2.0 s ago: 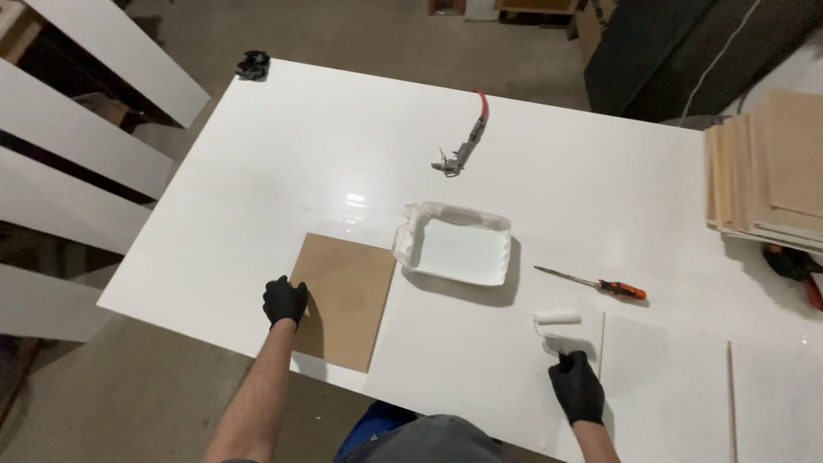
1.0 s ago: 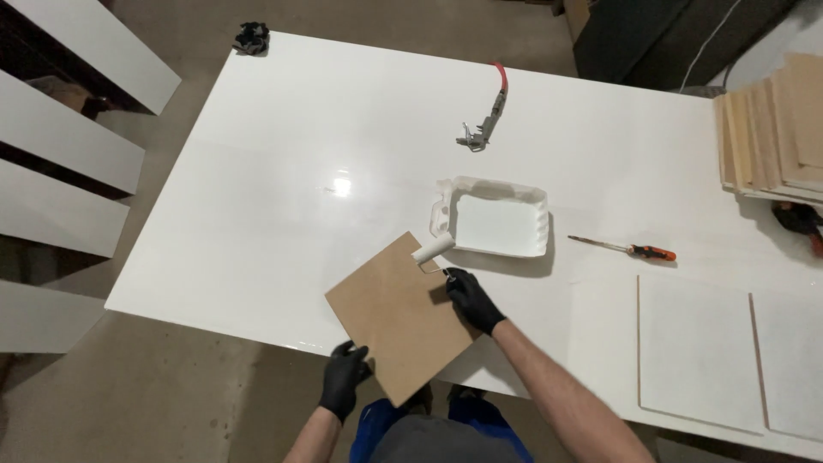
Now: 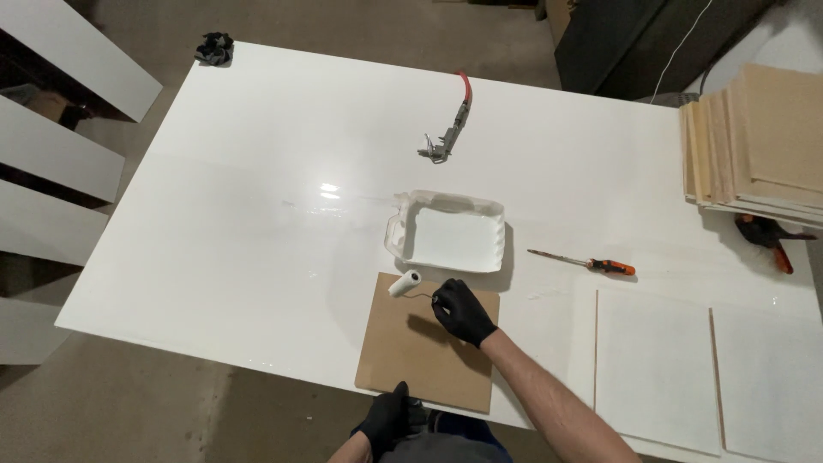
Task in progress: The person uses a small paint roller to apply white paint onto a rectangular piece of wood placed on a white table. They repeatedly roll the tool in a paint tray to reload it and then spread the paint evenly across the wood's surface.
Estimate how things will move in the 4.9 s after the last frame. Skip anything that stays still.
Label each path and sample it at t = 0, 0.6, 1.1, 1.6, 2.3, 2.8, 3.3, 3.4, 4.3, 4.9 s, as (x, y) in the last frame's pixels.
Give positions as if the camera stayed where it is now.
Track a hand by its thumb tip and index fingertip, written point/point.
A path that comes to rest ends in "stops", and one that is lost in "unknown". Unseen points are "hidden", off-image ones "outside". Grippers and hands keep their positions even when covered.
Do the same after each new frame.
small white paint roller: (405, 284) (454, 217) (454, 210) (452, 216) (451, 209) (452, 208) (450, 213) (450, 208) (420, 308) (431, 309)
left hand: (406, 380)/(419, 404) (392, 385)/(376, 329) (391, 383)/(371, 336) (384, 381)/(368, 335) (385, 380)/(367, 336) (381, 385)/(370, 346) (363, 353)/(353, 324) (361, 347)/(351, 320) (325, 310)/(308, 291) (322, 309)/(310, 292)
right hand: (434, 303)/(437, 307) (458, 242)/(455, 231) (450, 233)/(451, 223) (448, 238)/(450, 232) (448, 232)/(450, 223) (450, 230)/(451, 220) (448, 234)/(450, 224) (449, 230)/(450, 219) (454, 323)/(443, 311) (462, 332)/(452, 320)

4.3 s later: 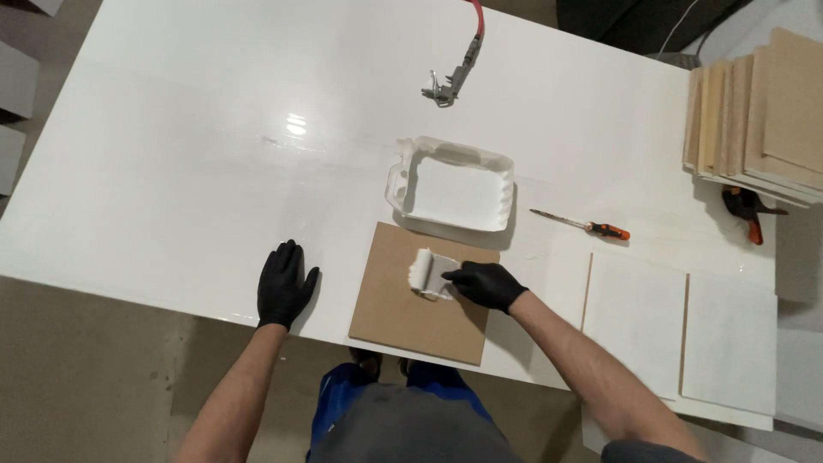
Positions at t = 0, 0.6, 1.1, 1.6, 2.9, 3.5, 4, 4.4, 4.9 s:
small white paint roller: (420, 269) (430, 269) (392, 253) (398, 246) (390, 246) (394, 247) (444, 256) (379, 235) (391, 238)
right hand: (456, 286)/(444, 273) (461, 294)/(451, 282) (387, 292)/(393, 271) (385, 280)/(395, 263) (375, 279)/(385, 263) (408, 277)/(406, 264) (473, 266)/(470, 259) (403, 246)/(400, 238) (417, 250)/(412, 243)

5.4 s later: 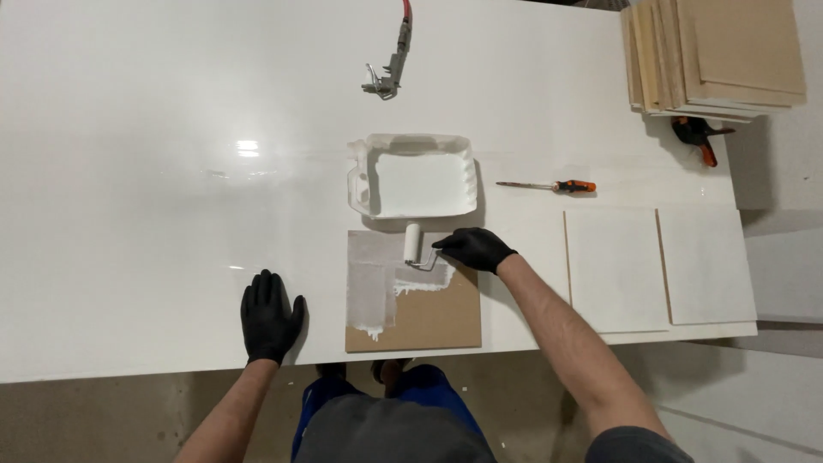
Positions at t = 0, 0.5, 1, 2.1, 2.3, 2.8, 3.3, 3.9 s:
small white paint roller: (413, 243) (466, 253) (466, 240) (420, 255) (410, 329) (395, 315) (383, 323) (368, 330)
right hand: (455, 255)/(442, 246) (470, 287)/(469, 270) (464, 272)/(466, 257) (408, 293)/(412, 275) (400, 366)/(406, 346) (383, 357)/(390, 336) (370, 370)/(377, 342) (357, 378)/(364, 351)

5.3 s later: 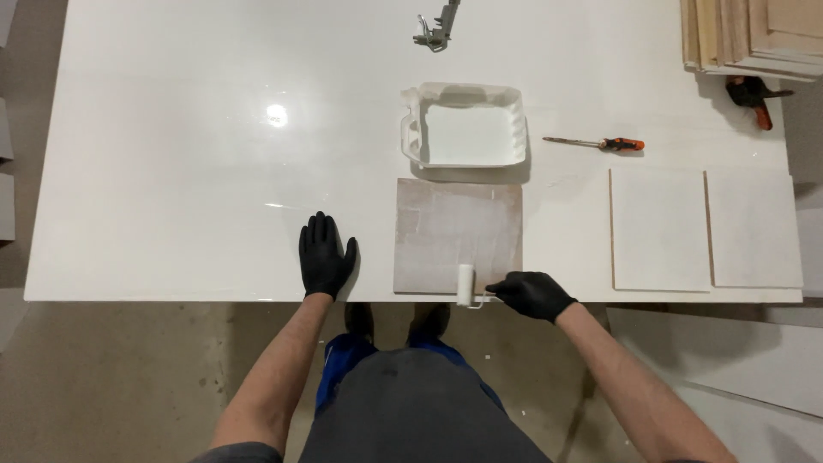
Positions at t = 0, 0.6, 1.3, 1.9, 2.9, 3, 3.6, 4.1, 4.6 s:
small white paint roller: (465, 284) (473, 283) (468, 281) (514, 269) (521, 237) (520, 202) (503, 190) (500, 190) (487, 192)
right hand: (499, 298)/(494, 288) (511, 294)/(502, 286) (502, 289)/(493, 284) (514, 305)/(516, 286) (518, 270)/(519, 256) (513, 233)/(514, 221) (510, 219)/(509, 207) (531, 197)/(522, 190) (522, 194)/(513, 190)

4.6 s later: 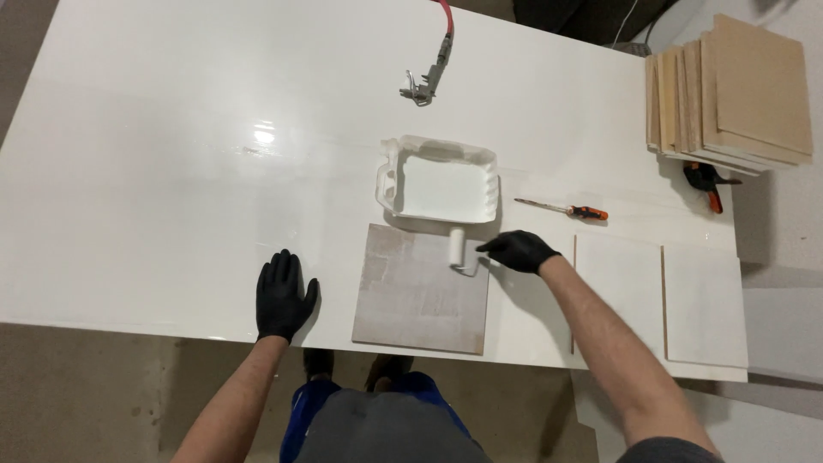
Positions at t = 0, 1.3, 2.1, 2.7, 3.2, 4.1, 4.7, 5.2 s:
small white paint roller: (457, 247) (368, 232) (381, 283) (376, 244) (374, 278) (449, 342) (435, 340) (477, 341)
right hand: (490, 253)/(481, 247) (397, 240)/(389, 234) (374, 322)/(380, 303) (359, 277)/(368, 262) (361, 317)/(369, 299) (483, 361)/(477, 352) (469, 353)/(462, 344) (512, 352)/(502, 346)

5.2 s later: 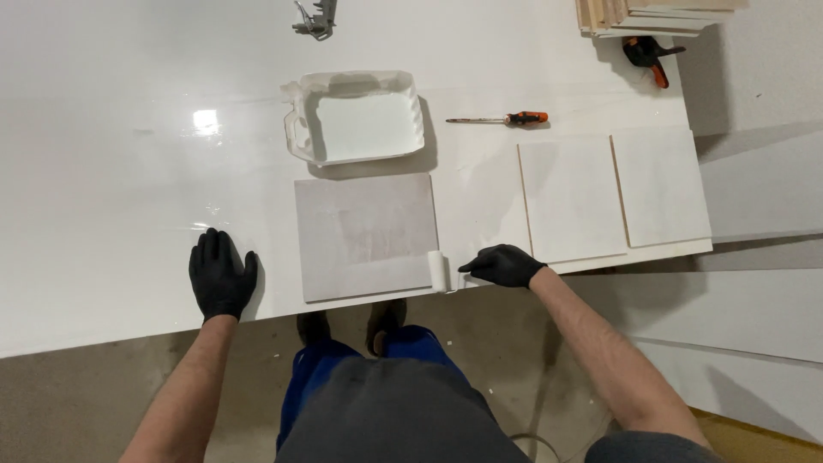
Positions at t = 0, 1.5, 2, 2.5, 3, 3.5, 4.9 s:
small white paint roller: (437, 271) (428, 214) (426, 190) (424, 173) (421, 189) (409, 184) (316, 223)
right hand: (473, 274)/(462, 270) (426, 247)/(428, 234) (429, 215)/(429, 207) (423, 206)/(423, 195) (450, 203)/(445, 194) (437, 185)/(434, 180) (347, 225)/(341, 219)

